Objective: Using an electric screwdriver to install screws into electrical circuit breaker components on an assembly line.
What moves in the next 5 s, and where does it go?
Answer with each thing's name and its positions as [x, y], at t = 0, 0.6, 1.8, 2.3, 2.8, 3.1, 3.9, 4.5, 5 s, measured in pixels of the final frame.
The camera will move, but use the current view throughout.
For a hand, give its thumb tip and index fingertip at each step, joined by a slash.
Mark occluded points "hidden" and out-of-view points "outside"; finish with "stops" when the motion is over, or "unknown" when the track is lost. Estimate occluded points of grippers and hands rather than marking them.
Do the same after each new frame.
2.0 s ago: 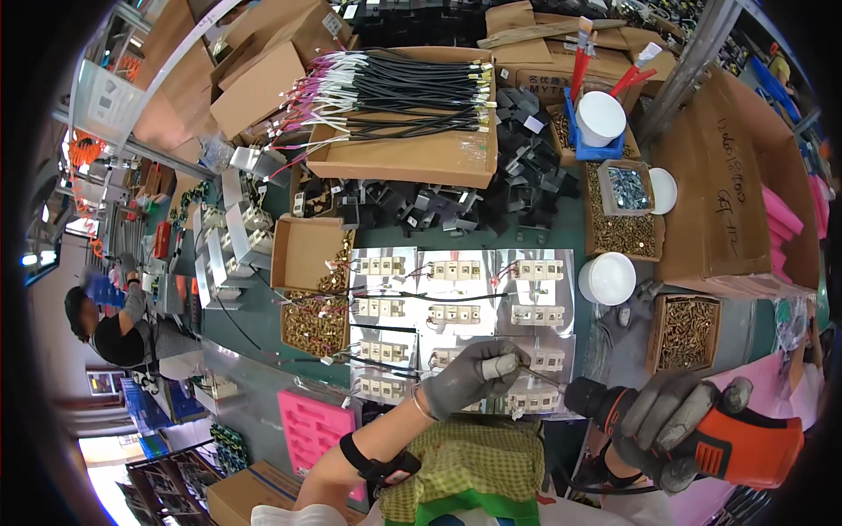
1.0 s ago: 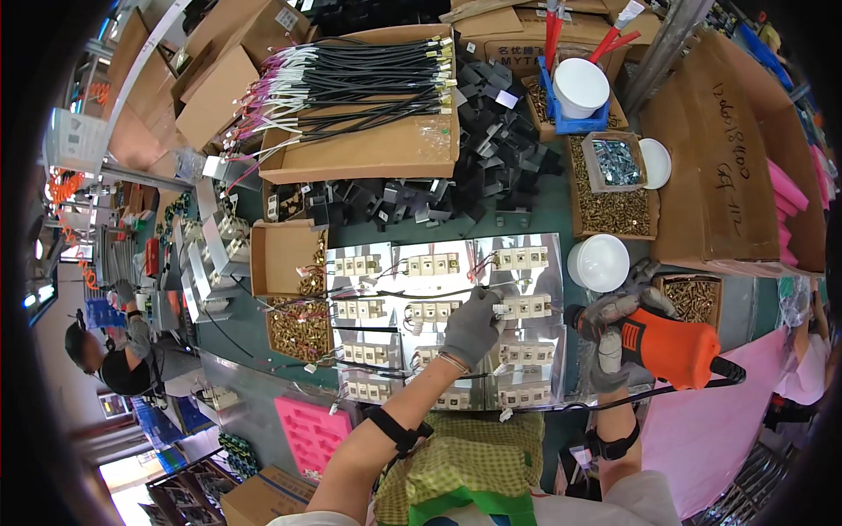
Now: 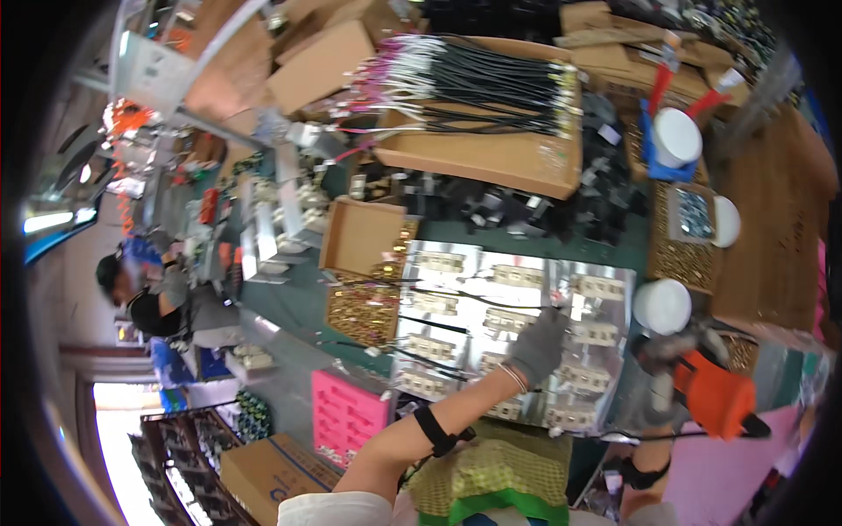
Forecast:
orange and black electric screwdriver: [700, 381] [737, 423] [722, 430] [682, 503] [690, 503] [688, 487] [617, 344] [627, 355] [628, 359]
handful of brass screws: hidden hidden [389, 270] [531, 374] [544, 385] [526, 386] [478, 386] [455, 383] [449, 391]
left hand: [553, 343]/[562, 318] [409, 267]/[399, 253] [373, 267]/[385, 264] [529, 366]/[547, 362] [542, 374]/[557, 372] [541, 381]/[555, 378] [477, 378]/[488, 377] [452, 380]/[460, 375] [439, 385]/[454, 381]
right hand: [686, 363]/[683, 345] [725, 407]/[734, 384] [708, 433]/[714, 403] outside/[697, 488] outside/[683, 494] [662, 522]/[670, 478] [572, 344]/[610, 296] [585, 341]/[622, 317] [587, 342]/[623, 316]

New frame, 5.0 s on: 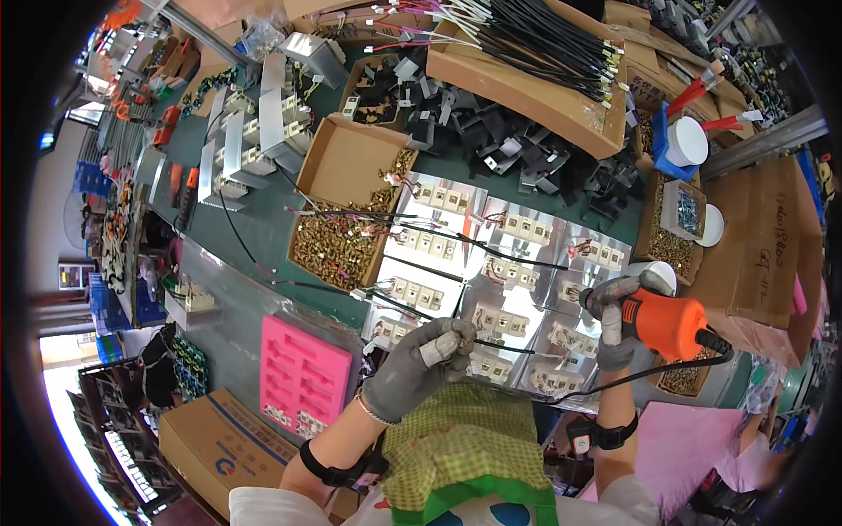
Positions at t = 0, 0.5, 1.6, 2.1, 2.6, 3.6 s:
orange and black electric screwdriver: [650, 318] [690, 375] [687, 338] [685, 324] [686, 327] [679, 492]
handful of brass screws: [462, 343] [464, 340] [441, 329] [429, 340] [425, 338] [502, 357]
left hand: [453, 336]/[464, 331] [461, 334]/[466, 324] [440, 318]/[448, 306] [430, 326]/[439, 316] [422, 330]/[434, 317] [496, 353]/[511, 346]
right hand: [610, 298]/[646, 276] [658, 350]/[706, 308] [652, 316]/[682, 305] [655, 307]/[683, 289] [651, 301]/[686, 292] outside/[669, 487]

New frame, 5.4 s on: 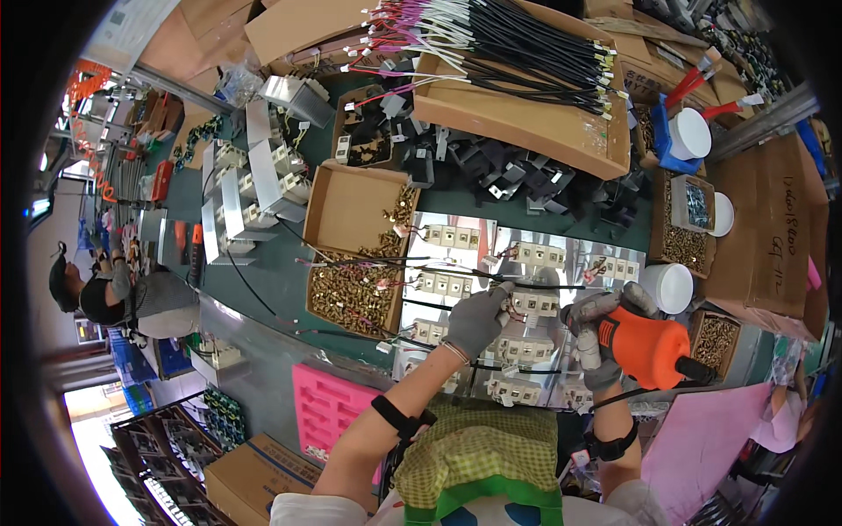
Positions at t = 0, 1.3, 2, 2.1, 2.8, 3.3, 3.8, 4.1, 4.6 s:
orange and black electric screwdriver: [631, 339] [668, 446] [646, 442] [638, 408] [561, 307] [567, 315] [561, 309] [575, 309] [648, 355]
handful of brass screws: hidden [500, 358] hidden hidden hidden hidden [352, 395] [350, 387] [336, 347]
left hand: [508, 313]/[510, 287] [498, 355]/[512, 342] [496, 338]/[519, 344] [492, 329]/[493, 312] [508, 309]/[513, 290] [461, 325]/[472, 304] [338, 386]/[359, 373] [342, 381]/[359, 366] [324, 336]/[341, 322]
right hand: [587, 325]/[621, 289] [658, 478]/[664, 414] [617, 468]/[657, 375] [605, 428]/[670, 328] [505, 308]/[545, 257] [517, 306]/[557, 273] [508, 299]/[550, 271] [519, 297]/[571, 262] [607, 324]/[657, 305]

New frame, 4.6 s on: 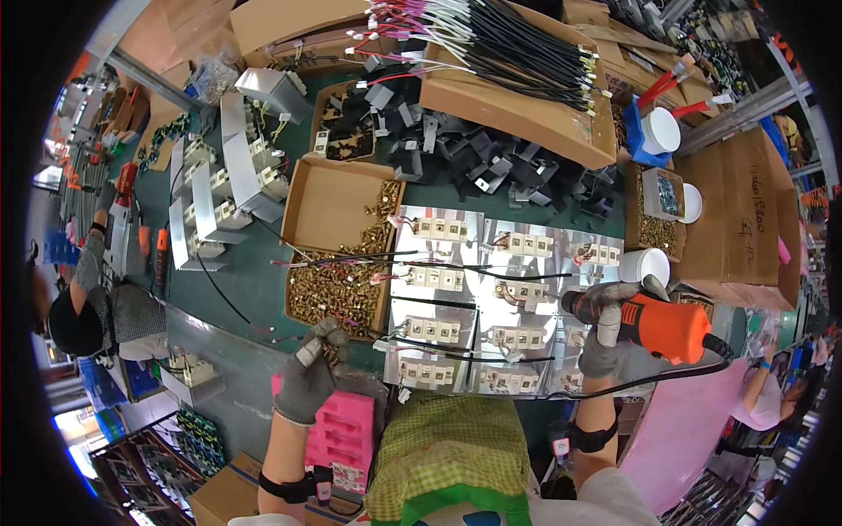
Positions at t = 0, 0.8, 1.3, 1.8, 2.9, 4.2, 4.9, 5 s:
orange and black electric screwdriver: [650, 322] [639, 313] [633, 311] [637, 310] [607, 490] [522, 300] [531, 380] [492, 391]
handful of brass screws: [328, 350] [329, 361] [333, 366] [333, 371] [401, 364] hidden [371, 329] [370, 332]
left hand: [315, 339]/[330, 323] [320, 344]/[331, 338] [323, 355]/[331, 349] [324, 362]/[331, 352] [387, 362]/[415, 353] [417, 295]/[410, 254] [355, 320]/[373, 313] [356, 324]/[376, 317]
right hand: [610, 298]/[651, 278] [600, 288]/[632, 277] [590, 290]/[626, 275] [584, 290]/[629, 273] outside/[591, 483] [473, 303]/[503, 251] [522, 426]/[514, 364] [491, 450]/[489, 364]

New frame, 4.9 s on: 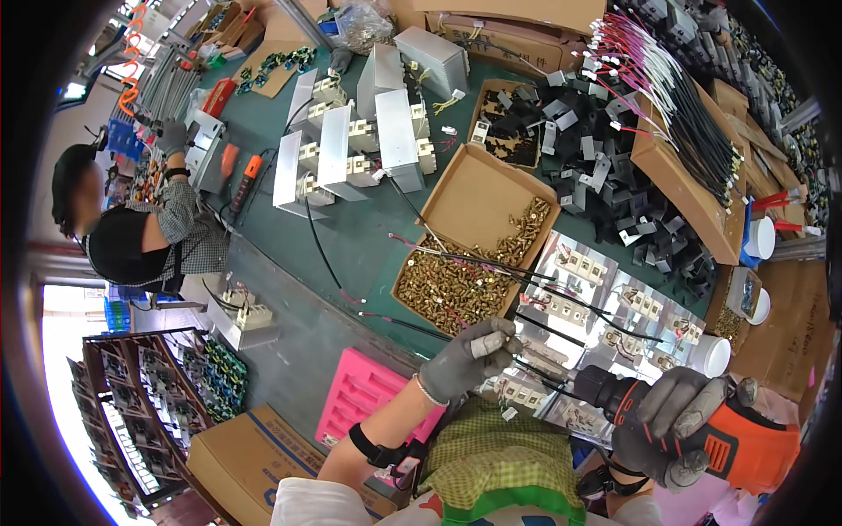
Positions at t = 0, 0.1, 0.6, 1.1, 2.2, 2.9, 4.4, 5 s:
orange and black electric screwdriver: [697, 427] [691, 432] [679, 456] [688, 427] [628, 336] [619, 316] [672, 353] [665, 352]
handful of brass screws: [508, 345] [508, 348] [525, 356] [533, 355] hidden hidden [454, 328] [451, 334]
left hand: [497, 333]/[512, 329] [499, 337]/[516, 335] [516, 340]/[534, 353] [534, 354]/[539, 356] [543, 316]/[551, 287] [541, 315]/[548, 288] [456, 311]/[463, 309] [455, 320]/[460, 316]
right hand: [687, 457]/[684, 415] [682, 470]/[690, 414] [646, 486]/[677, 430] [664, 472]/[693, 412] [571, 332]/[607, 286] [567, 298]/[612, 275] [631, 333]/[655, 307] [627, 335]/[666, 309]

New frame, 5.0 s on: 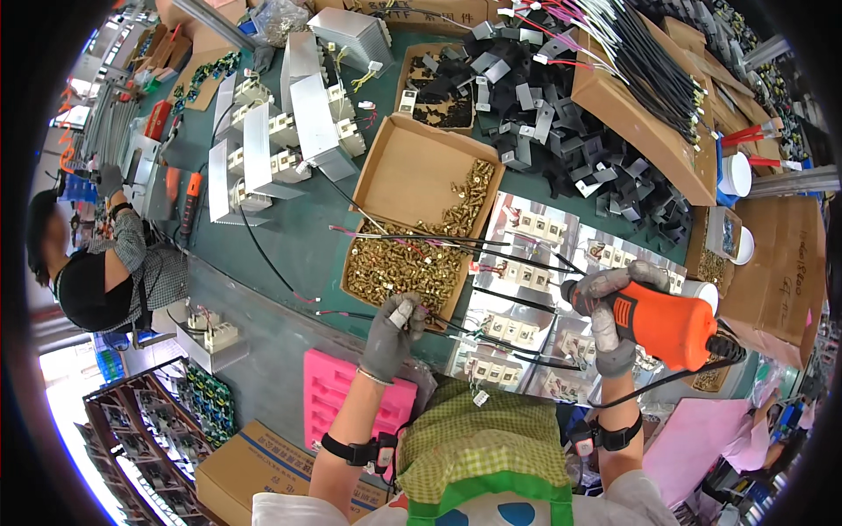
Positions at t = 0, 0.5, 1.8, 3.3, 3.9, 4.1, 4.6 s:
orange and black electric screwdriver: [645, 317] [646, 308] [684, 344] [633, 418] [614, 396] [624, 399] [621, 488]
handful of brass screws: [409, 320] [417, 323] [441, 377] hidden hidden hidden [455, 375]
left hand: [409, 305]/[415, 300] [415, 305]/[424, 300] [436, 374]/[442, 358] [480, 334]/[489, 301] [481, 331]/[490, 300] [471, 329]/[464, 301] [448, 373]/[466, 361]
right hand: [597, 302]/[640, 267] [593, 285]/[629, 269] [651, 319]/[676, 289] [599, 412]/[653, 362] [559, 378]/[609, 346] [582, 382]/[632, 345] [596, 511]/[598, 467]

